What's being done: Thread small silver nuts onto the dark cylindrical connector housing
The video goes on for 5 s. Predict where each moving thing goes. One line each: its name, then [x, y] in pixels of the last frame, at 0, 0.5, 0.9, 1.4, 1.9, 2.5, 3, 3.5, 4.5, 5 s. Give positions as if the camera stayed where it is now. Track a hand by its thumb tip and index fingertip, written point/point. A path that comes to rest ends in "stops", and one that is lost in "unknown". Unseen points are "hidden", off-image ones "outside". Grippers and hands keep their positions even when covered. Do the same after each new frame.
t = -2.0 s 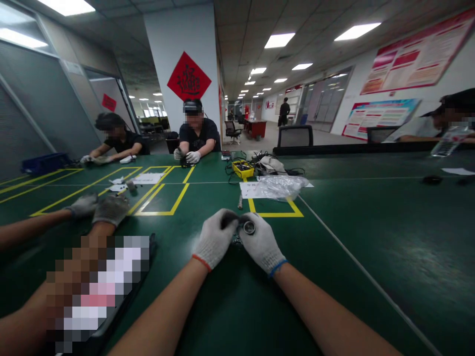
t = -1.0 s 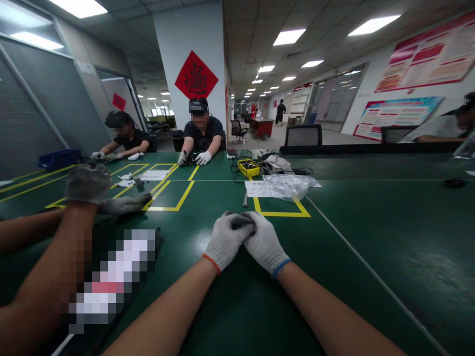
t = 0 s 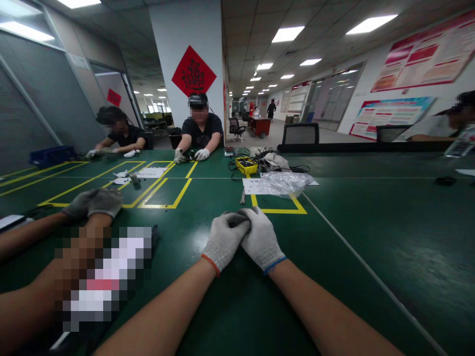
dark cylindrical connector housing: [246, 222] [248, 223] [248, 223] [247, 223] [251, 220] [256, 217] [257, 220] [255, 220] [259, 211] [260, 212]
left hand: [248, 223]/[252, 223] [248, 223]/[253, 223] [250, 223]/[253, 223] [248, 224]/[252, 224] [250, 223]/[256, 224] [254, 229]/[261, 220] [255, 231]/[260, 221] [202, 209]/[192, 205] [217, 212]/[219, 210] [227, 209]/[236, 211]
right hand: [241, 226]/[236, 217] [243, 225]/[238, 218] [245, 226]/[239, 220] [246, 225]/[239, 221] [246, 222]/[240, 218] [248, 215]/[245, 209] [245, 219]/[243, 209] [243, 218]/[245, 218] [249, 207]/[250, 208] [253, 214]/[265, 197]

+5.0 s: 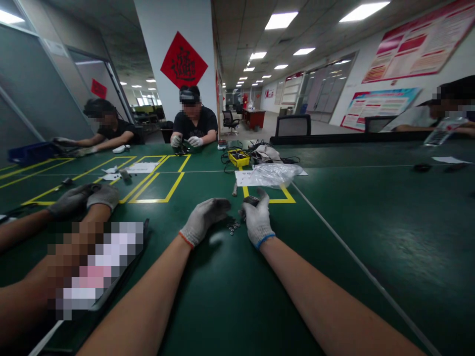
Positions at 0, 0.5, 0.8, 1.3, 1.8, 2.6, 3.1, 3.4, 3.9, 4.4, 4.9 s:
dark cylindrical connector housing: [251, 203] [247, 203] [244, 203] [243, 208] [238, 214] [237, 216] [238, 215] [240, 214] [244, 207] [248, 205] [249, 205]
left hand: [218, 200]/[228, 202] [224, 214]/[229, 214] [223, 208]/[224, 207] [229, 206]/[231, 203] [238, 216]/[241, 214] [236, 218]/[239, 219] [233, 211]/[234, 209] [236, 215]/[238, 212] [215, 198]/[217, 197] [207, 197]/[208, 196] [211, 198]/[214, 197]

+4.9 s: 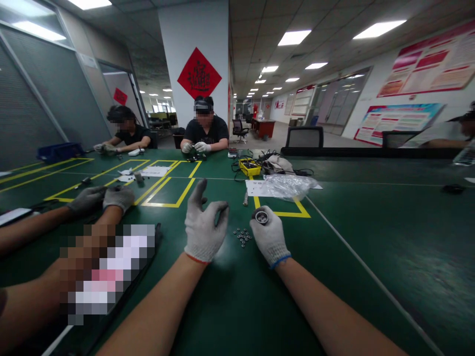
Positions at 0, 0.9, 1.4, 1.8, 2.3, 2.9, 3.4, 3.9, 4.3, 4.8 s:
dark cylindrical connector housing: [261, 217] [250, 228] [249, 228] [248, 228] [248, 227] [251, 228] [251, 229] [249, 227] [256, 219] [256, 222]
left hand: [224, 207]/[227, 206] [244, 224]/[247, 222] [245, 228]/[250, 228] [244, 228]/[249, 229] [246, 228]/[249, 227] [246, 229]/[250, 229] [246, 230]/[251, 230] [245, 229]/[247, 228] [227, 215]/[233, 214] [234, 233]/[235, 232]
right hand: [252, 221]/[253, 218] [238, 230]/[241, 230] [238, 232]/[241, 231] [239, 230]/[241, 230] [241, 228]/[243, 230] [239, 230]/[241, 230] [238, 231]/[241, 230] [239, 229]/[241, 230] [247, 223]/[250, 222] [246, 224]/[249, 222]

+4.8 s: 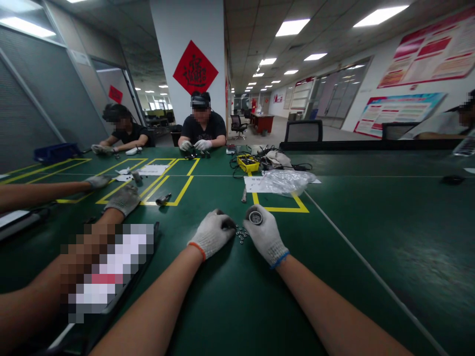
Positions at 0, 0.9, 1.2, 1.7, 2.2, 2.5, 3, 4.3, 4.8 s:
dark cylindrical connector housing: [255, 218] [257, 211] [258, 207] [246, 217] [229, 206] [224, 202] [212, 212] [207, 186] [192, 172]
left hand: [233, 229]/[234, 228] [231, 225]/[232, 218] [240, 224]/[241, 215] [246, 226]/[249, 216] [234, 210]/[234, 207] [224, 209]/[223, 197] [209, 214]/[211, 203] [222, 195]/[211, 189] [209, 190]/[201, 188]
right hand: [245, 220]/[247, 218] [248, 212]/[252, 202] [255, 206]/[258, 196] [248, 214]/[249, 195] [240, 217]/[238, 205] [243, 215]/[241, 207] [249, 210]/[248, 208] stops

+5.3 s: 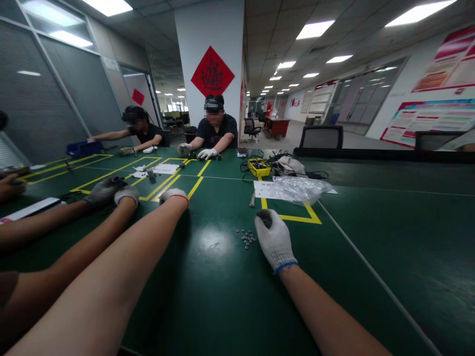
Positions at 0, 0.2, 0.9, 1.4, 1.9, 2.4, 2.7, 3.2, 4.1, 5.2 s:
dark cylindrical connector housing: [196, 204] [207, 206] [249, 217] [255, 215] [271, 209] [268, 210] [262, 217] [258, 224] stops
left hand: [197, 193]/[193, 188] [204, 195]/[201, 194] [251, 220]/[251, 213] [245, 220]/[244, 200] [237, 231]/[241, 229] [241, 212]/[246, 209] [251, 217]/[252, 213] [257, 224]/[259, 225] stops
right hand: [256, 215]/[255, 215] [256, 216]/[256, 216] [255, 223]/[253, 207] [252, 223]/[249, 209] [259, 211]/[262, 204] [256, 214]/[262, 206] [253, 222]/[254, 216] [249, 231]/[249, 227] [252, 228]/[250, 225] [253, 228]/[251, 223]

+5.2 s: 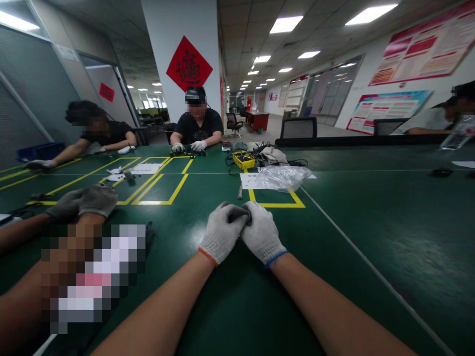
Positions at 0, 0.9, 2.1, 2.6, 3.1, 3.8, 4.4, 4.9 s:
left hand: [243, 216]/[246, 218] [248, 216]/[247, 216] [238, 208]/[240, 205] [246, 213]/[249, 212] [246, 214]/[250, 218] [245, 214]/[246, 218] [247, 215]/[249, 215] [246, 214]/[248, 215]

